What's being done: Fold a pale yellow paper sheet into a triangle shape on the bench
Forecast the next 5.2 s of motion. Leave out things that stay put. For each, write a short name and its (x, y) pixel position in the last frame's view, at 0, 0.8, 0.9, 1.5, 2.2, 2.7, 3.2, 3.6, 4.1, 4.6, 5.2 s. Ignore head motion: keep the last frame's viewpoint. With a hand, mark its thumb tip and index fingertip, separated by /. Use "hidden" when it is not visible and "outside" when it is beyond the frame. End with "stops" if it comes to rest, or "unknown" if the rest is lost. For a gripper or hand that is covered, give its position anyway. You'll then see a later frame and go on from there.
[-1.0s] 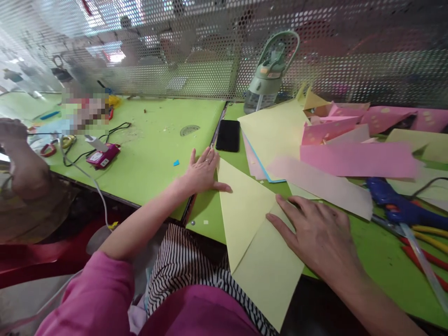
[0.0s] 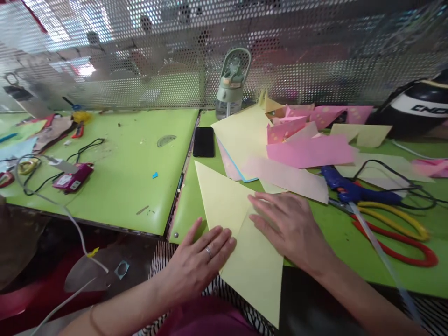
pale yellow paper sheet: (244, 233) (243, 222) (243, 220) (243, 230) (234, 232) (252, 142) (241, 220) (246, 231) (246, 242) (242, 249) (239, 255)
left hand: (219, 262)/(235, 241) (210, 191)/(204, 171) (209, 183)/(201, 165) (201, 172)/(204, 159) (203, 253)/(225, 242) (155, 137)/(172, 147) (196, 188)/(193, 190) (206, 200)/(214, 157) (201, 201)/(203, 201) (197, 225)/(197, 225) (212, 270)/(203, 234)
right hand: (253, 213)/(248, 198) (216, 242)/(209, 214) (216, 245)/(208, 215) (253, 204)/(257, 192) (277, 189)/(265, 190) (307, 157)/(251, 136) (257, 199)/(258, 200) (253, 197)/(254, 197) (268, 217)/(257, 210) (278, 229)/(253, 224) (287, 246)/(259, 234)

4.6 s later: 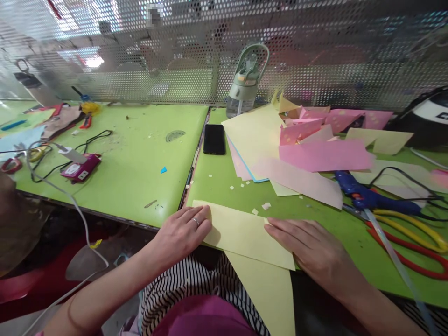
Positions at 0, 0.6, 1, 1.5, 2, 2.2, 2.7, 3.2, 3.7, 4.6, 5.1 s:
pale yellow paper sheet: (252, 250) (250, 257) (248, 254) (243, 257) (245, 279) (246, 273) (246, 272) (244, 274) (246, 282) (235, 303) (236, 316)
left hand: (207, 223)/(206, 223) (224, 270)/(212, 232) (211, 219)/(206, 210) (204, 237)/(200, 233) (230, 258)/(222, 258) (227, 257)/(221, 257) (226, 253)/(220, 256) (225, 256)/(222, 256) (248, 262)/(245, 264) (250, 263)/(247, 268) (254, 272)/(252, 276)
right hand: (290, 232)/(263, 226) (299, 250)/(272, 236) (300, 247)/(269, 236) (272, 241)/(275, 241) (271, 255)/(267, 255) (270, 255)/(267, 254) (271, 256)/(269, 255) (276, 254)/(284, 271) (264, 263)/(262, 264) (282, 269)/(264, 262) (278, 271)/(264, 272)

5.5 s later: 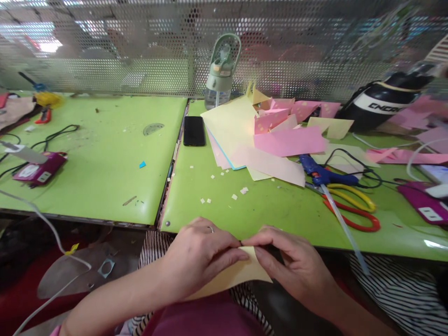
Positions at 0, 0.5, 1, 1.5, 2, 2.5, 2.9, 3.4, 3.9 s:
pale yellow paper sheet: (225, 277) (230, 272) (238, 272) (237, 268) (239, 253) (230, 256) (228, 253) (227, 245) (222, 251)
left hand: (249, 251)/(239, 254) (249, 251)/(237, 252) (252, 251)/(242, 249) (244, 253)/(237, 258) (241, 252)/(234, 251) (224, 250)/(221, 241) (219, 247)/(215, 247) (222, 242)/(217, 252) (220, 257)/(213, 244)
right hand: (254, 244)/(243, 247) (248, 247)/(244, 251) (255, 242)/(253, 251) (270, 246)/(262, 250) (254, 257)/(250, 230) (260, 240)/(255, 245) (261, 246)/(253, 249) (236, 239)/(228, 248) (248, 244)/(242, 252)

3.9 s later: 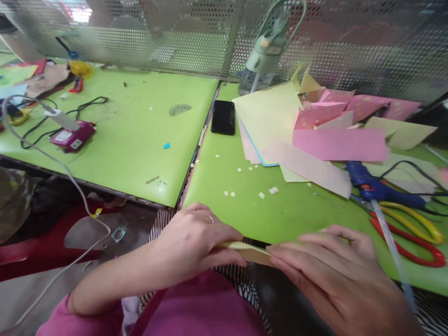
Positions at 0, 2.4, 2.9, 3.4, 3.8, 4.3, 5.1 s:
pale yellow paper sheet: (251, 253) (260, 269) (244, 263) (227, 268) (235, 268) (238, 270) (235, 258)
left hand: (251, 259)/(238, 242) (227, 253)/(228, 250) (226, 249)/(225, 255) (227, 251)/(225, 258) (227, 258)/(229, 250) (228, 255)/(230, 252) (229, 251)/(228, 241)

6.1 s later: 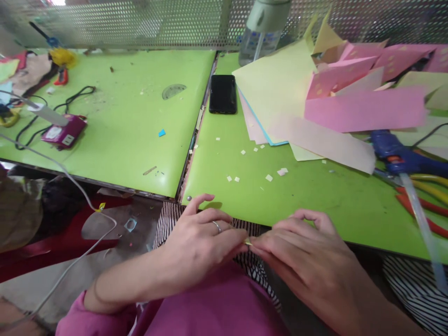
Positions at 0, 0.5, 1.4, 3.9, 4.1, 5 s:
pale yellow paper sheet: (248, 243) (252, 244) (295, 264) (258, 132) (283, 111) (309, 137)
left hand: (241, 239)/(242, 233) (235, 237)/(239, 240) (194, 214)/(196, 213) (232, 132)/(247, 143) (237, 134)/(257, 147) (229, 134)/(216, 114)
right hand: (264, 236)/(257, 249) (274, 241)/(267, 252) (316, 244)/(308, 252) (278, 242)/(277, 217) (287, 207)/(259, 185) (351, 148)/(336, 172)

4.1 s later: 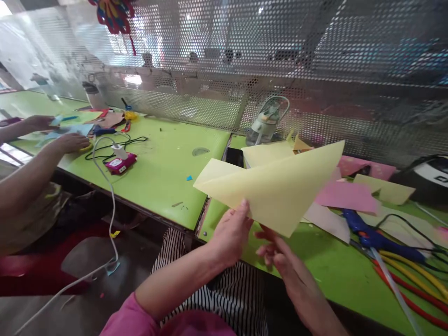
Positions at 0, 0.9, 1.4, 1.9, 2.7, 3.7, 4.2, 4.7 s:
pale yellow paper sheet: (272, 189) (288, 205) (273, 222) (250, 187) (262, 223) stops
left hand: (249, 196)/(259, 205) (242, 193)/(231, 176) (251, 203)/(247, 198) (228, 189)/(223, 184) (229, 219)/(236, 216) (252, 306)/(247, 239) (258, 299)/(251, 230) (249, 303)/(238, 228)
right hand: (279, 251)/(259, 234) (307, 216)/(307, 231) (292, 227)/(280, 213) (289, 230)/(290, 240) (297, 255)/(281, 245) (281, 293)/(296, 258) (284, 297)/(310, 259) (273, 286)/(296, 255)

